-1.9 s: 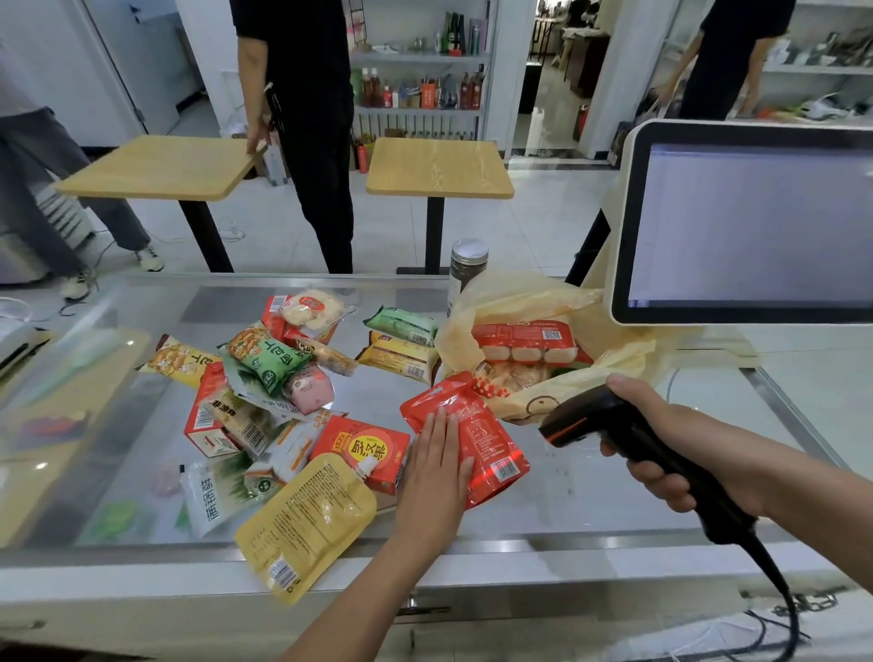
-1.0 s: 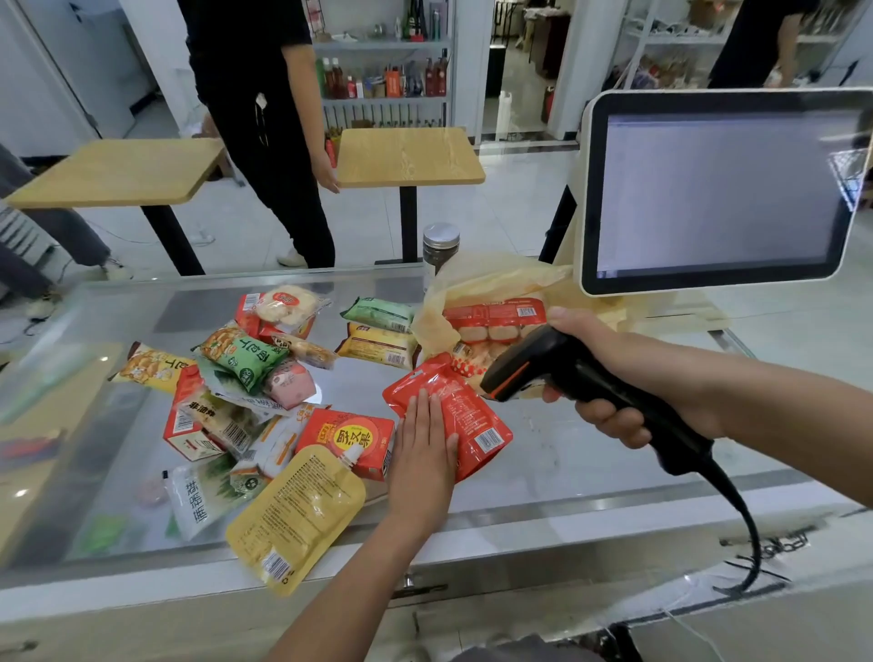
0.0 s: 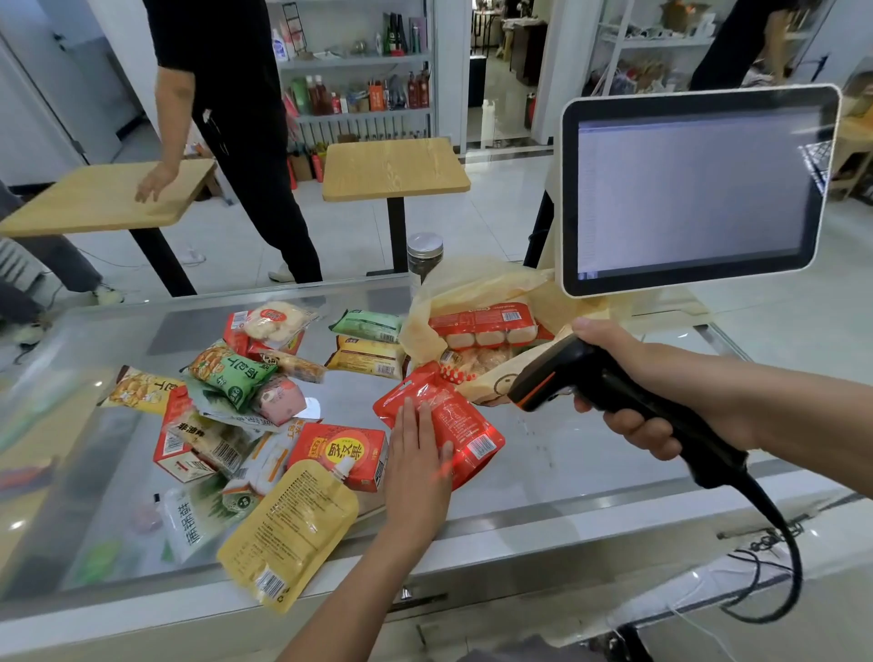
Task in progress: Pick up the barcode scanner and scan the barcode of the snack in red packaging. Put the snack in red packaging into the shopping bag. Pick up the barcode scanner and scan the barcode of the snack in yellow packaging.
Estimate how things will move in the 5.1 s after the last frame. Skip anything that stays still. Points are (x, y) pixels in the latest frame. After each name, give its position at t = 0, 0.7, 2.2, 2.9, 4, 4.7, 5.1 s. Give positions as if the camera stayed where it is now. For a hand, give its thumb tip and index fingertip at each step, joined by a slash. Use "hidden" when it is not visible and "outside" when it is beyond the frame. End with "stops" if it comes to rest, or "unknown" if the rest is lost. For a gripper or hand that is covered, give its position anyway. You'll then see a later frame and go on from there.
black barcode scanner: (621, 390) (525, 437) (532, 443) (535, 448) (557, 449) (564, 451) (566, 413)
red snack pouch: (447, 420) (436, 385) (480, 300) (467, 303) stops
yellow spouted pouch: (289, 534) (289, 534) (289, 534) (289, 534) (458, 423) (444, 443) (445, 446)
pale yellow plastic shopping bag: (494, 328) (494, 328) (487, 344) stops
left hand: (454, 436)/(418, 396) (410, 384)/(421, 367) (391, 359)/(402, 313) (379, 468)/(375, 407) (431, 364)/(398, 380) (463, 482)/(437, 437) (457, 487)/(431, 456)
right hand: (564, 322)/(580, 413) (503, 381)/(510, 434) (493, 299)/(497, 302) (504, 437)/(516, 446) (522, 441)/(530, 446) (521, 409)/(531, 455) (510, 362)/(525, 429)

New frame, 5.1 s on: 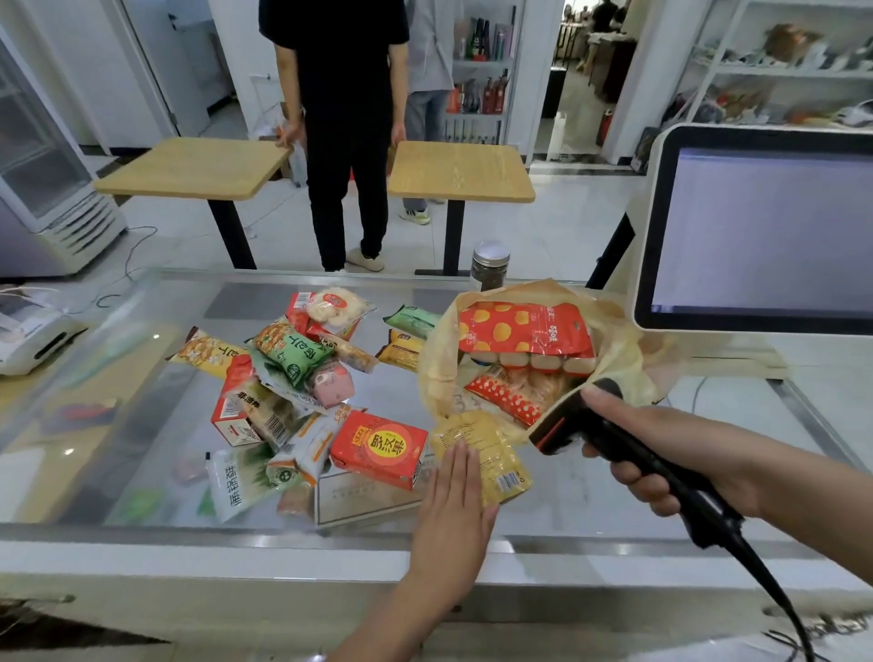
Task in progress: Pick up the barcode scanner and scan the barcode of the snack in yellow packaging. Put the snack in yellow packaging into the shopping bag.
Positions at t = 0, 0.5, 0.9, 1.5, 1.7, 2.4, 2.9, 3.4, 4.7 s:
black barcode scanner: (625, 450) (643, 443) (588, 490) (579, 489) (579, 489) (579, 489) (579, 489) (579, 489) (570, 489)
yellow spouted pouch: (484, 459) (483, 460) (473, 442) (541, 374) (560, 369) (457, 322) (456, 315) (461, 328) (461, 328)
red snack box with yellow circle: (381, 448) (381, 448) (381, 448) (381, 448) (381, 448) (381, 448) (381, 448) (381, 448) (471, 469)
left hand: (490, 502)/(466, 465) (496, 494)/(464, 462) (473, 485)/(471, 436) (483, 379)/(512, 369) (457, 338)/(469, 354) (408, 344)/(426, 315) (421, 331)/(433, 309) (408, 361)/(413, 345) (452, 455)/(444, 457)
right hand: (580, 389)/(580, 459) (592, 388)/(592, 457) (561, 459)/(563, 487) (558, 374)/(555, 352) (573, 357)/(586, 351) (467, 299)/(472, 295) (474, 288)/(473, 266) (480, 299)/(491, 302) (562, 447)/(551, 499)

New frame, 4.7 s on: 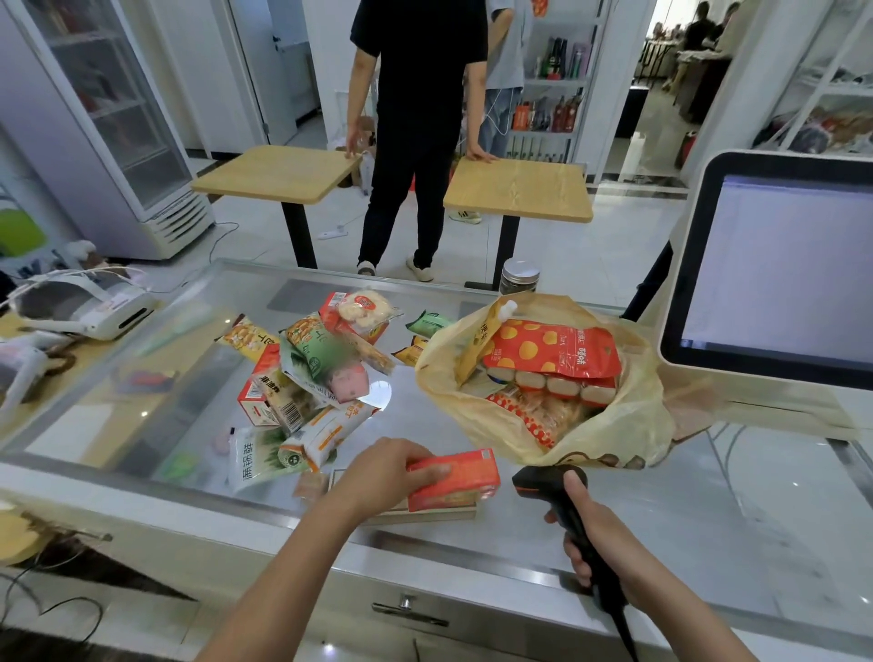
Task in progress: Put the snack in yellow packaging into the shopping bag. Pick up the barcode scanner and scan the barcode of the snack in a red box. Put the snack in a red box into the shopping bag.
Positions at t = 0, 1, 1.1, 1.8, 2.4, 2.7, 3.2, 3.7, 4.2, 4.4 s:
black barcode scanner: (570, 521) (566, 519) (561, 518) (569, 427) (561, 435) (556, 454) (507, 496) stops
red snack box with yellow circle: (453, 479) (440, 453) (426, 433) (422, 435) (426, 444) (427, 444) (410, 435) (460, 405) (488, 352) (466, 349)
left hand: (448, 465)/(443, 466) (441, 480)/(434, 428) (426, 445)/(420, 421) (425, 463)/(415, 425) (427, 472)/(416, 433) (426, 471)/(415, 432) (415, 460)/(400, 430) (452, 432)/(450, 385) (436, 349)/(425, 355) (419, 332)/(419, 342)
right hand: (560, 474)/(548, 527) (548, 466)/(536, 514) (543, 463)/(532, 518) (534, 347)/(518, 445) (529, 356)/(522, 454) (524, 384)/(517, 466) (489, 440)/(489, 491) (467, 437)/(487, 368) (484, 373)/(516, 352) (462, 373)/(492, 361)

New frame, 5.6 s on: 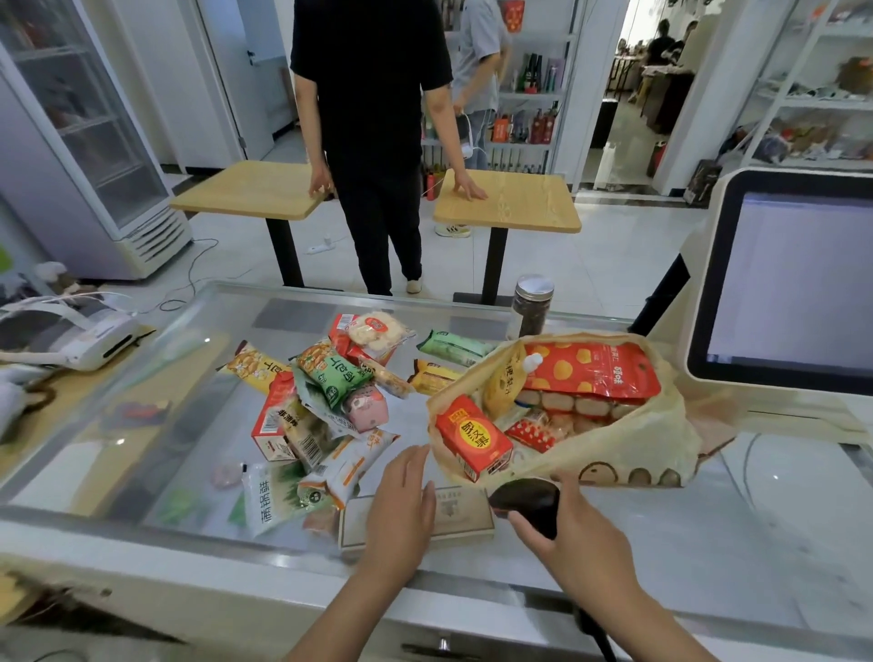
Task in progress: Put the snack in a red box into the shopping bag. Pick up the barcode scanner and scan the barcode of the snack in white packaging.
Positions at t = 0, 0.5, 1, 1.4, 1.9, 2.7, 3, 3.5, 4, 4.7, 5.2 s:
black barcode scanner: (539, 519) (543, 525) (563, 541) (609, 543) (669, 552) (688, 552) (682, 539) (642, 511) (635, 499) (640, 507) (629, 518)
white and orange snack packet: (349, 464) (366, 457) (409, 496) (501, 538) (565, 557) (571, 512) (539, 522) (531, 517) (528, 526) (523, 535) (500, 525)
left hand: (433, 488)/(428, 448) (347, 509)/(350, 455) (415, 529)/(376, 496) (488, 570)/(473, 515) (517, 528)/(564, 508) (559, 531)/(551, 481) (537, 540)/(524, 490) (532, 539)/(516, 486) (529, 538)/(519, 490) (522, 551)/(522, 499) (485, 500)/(455, 489)
right hand: (509, 509)/(548, 471) (511, 520)/(541, 492) (524, 526)/(532, 533) (567, 521)/(580, 533) (619, 522)/(629, 535) (634, 526)/(654, 547) (662, 503)/(662, 560) (598, 478)/(632, 531) (595, 465)/(630, 522) (586, 466)/(639, 529) (576, 469)/(608, 533)

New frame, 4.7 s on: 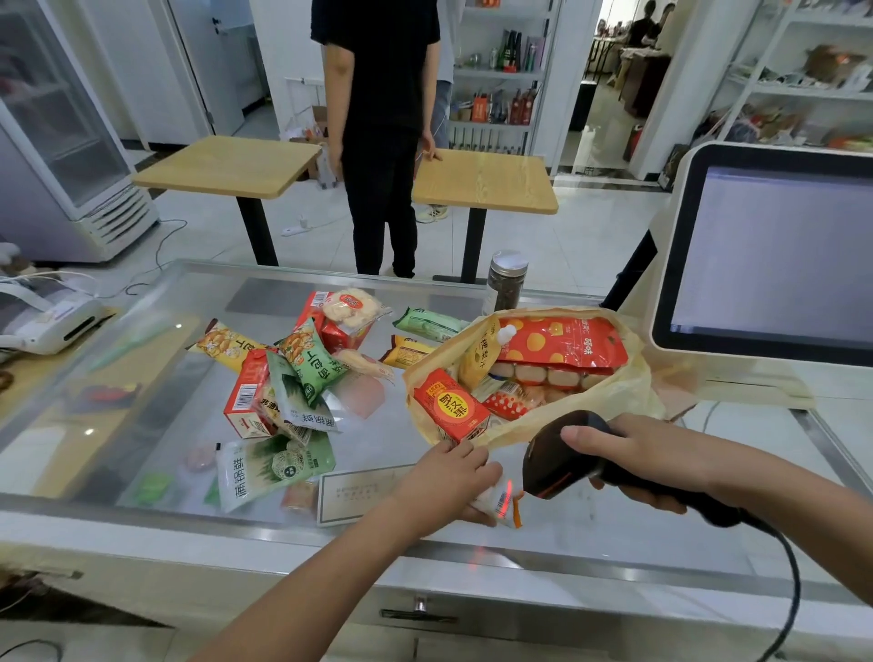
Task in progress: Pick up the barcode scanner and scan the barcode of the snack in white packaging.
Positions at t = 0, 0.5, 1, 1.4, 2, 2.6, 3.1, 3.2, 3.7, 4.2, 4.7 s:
black barcode scanner: (600, 461) (591, 473) (575, 447) (562, 449) (601, 398) (583, 391) (484, 481) (477, 473) (498, 502) stops
white and orange snack packet: (495, 500) (472, 490) (419, 411) (423, 406) (444, 346) (448, 345) (414, 361) (422, 371) (454, 400) (451, 396) (498, 340)
left hand: (495, 515)/(495, 467) (460, 468)/(430, 459) (420, 394)/(403, 382) (424, 389)/(405, 378) (448, 329)/(438, 324) (455, 326)/(443, 323) (406, 352)/(395, 346) (407, 359)/(390, 352) (437, 391)/(423, 385) (413, 399)/(418, 415) (418, 350)/(432, 339)
right hand: (552, 427)/(601, 484) (543, 431)/(573, 491) (527, 393)/(541, 456) (514, 396)/(531, 458) (566, 348)/(568, 412) (546, 352)/(555, 411) (460, 457)/(481, 497) (457, 452)/(478, 481) (459, 437)/(488, 383) (457, 414)/(480, 372) (501, 352)/(497, 303)

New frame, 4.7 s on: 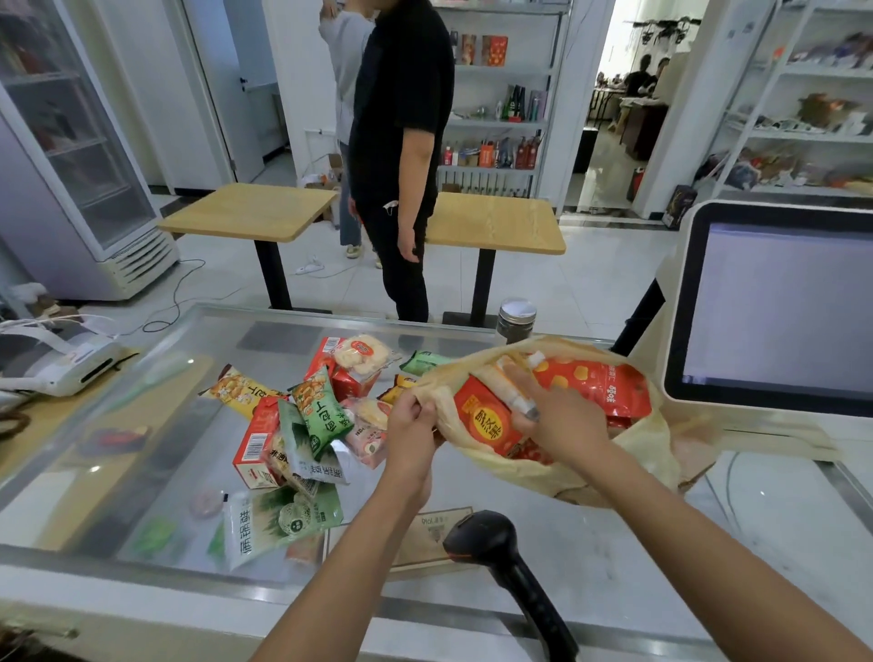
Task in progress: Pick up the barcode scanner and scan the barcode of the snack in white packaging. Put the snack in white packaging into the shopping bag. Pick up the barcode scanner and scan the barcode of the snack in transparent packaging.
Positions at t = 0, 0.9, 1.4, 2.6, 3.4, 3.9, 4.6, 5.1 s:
black barcode scanner: (513, 573) (513, 573) (512, 570) (534, 562) (574, 539) (552, 534) (535, 570) (516, 559)
white and orange snack packet: (507, 389) (529, 433) stops
transparent rice cracker packet: (368, 414) (368, 414) (384, 412) (403, 564) (404, 521) (417, 517) (392, 514) (372, 492)
left hand: (427, 401)/(441, 390) (427, 432)/(437, 440) (374, 507)/(396, 455) (418, 570)/(420, 539) (455, 557)/(445, 519) (450, 540)/(457, 478) (447, 545)/(440, 470) (441, 534)/(418, 448)
right hand: (510, 402)/(506, 353) (531, 483)/(541, 477) (474, 563)/(491, 551) (511, 517)/(515, 555) (540, 463)/(543, 545) (514, 447)/(523, 537) (504, 498)/(513, 560) (508, 499)/(536, 508)

